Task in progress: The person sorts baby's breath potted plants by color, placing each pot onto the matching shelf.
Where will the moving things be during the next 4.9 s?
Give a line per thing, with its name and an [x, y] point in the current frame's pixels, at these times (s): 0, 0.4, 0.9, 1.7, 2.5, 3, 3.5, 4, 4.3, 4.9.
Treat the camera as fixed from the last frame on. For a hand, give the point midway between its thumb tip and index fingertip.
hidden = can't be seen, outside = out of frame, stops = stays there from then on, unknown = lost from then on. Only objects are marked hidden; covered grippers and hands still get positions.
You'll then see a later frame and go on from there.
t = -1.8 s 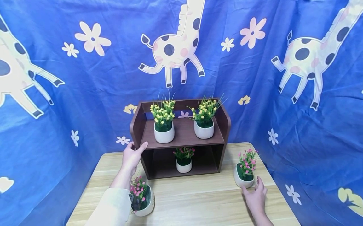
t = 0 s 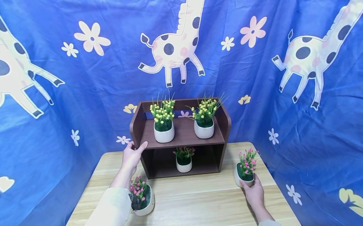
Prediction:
white pot with pink flowers: [244, 173] [241, 173] [233, 177] [216, 179] [208, 170] [207, 166] [206, 163] [206, 160] [205, 158] [205, 157]
right hand: [240, 178] [236, 179] [228, 183] [211, 185] [202, 176] [201, 170] [200, 167] [199, 164] stops

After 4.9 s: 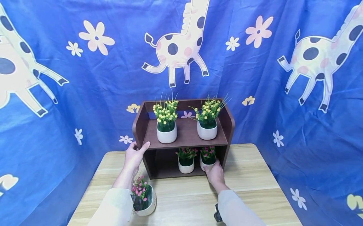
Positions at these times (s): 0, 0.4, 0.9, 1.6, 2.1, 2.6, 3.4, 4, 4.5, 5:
white pot with pink flowers: [143, 198] [143, 198] [143, 198] [143, 198] [143, 198] [143, 198] [143, 199] [145, 198] [152, 192] [162, 183]
left hand: [135, 143] [135, 143] [135, 144] [122, 166] [114, 193] unknown
right hand: [201, 164] [202, 164] [206, 165] [212, 161] [218, 148] [216, 135] stops

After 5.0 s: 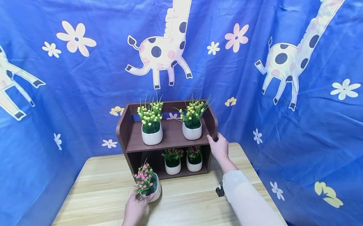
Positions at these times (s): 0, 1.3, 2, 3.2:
white pot with pink flowers: [148, 185] [148, 171] [149, 166] [149, 164]
left hand: [139, 189] [138, 175] [138, 170] [138, 168]

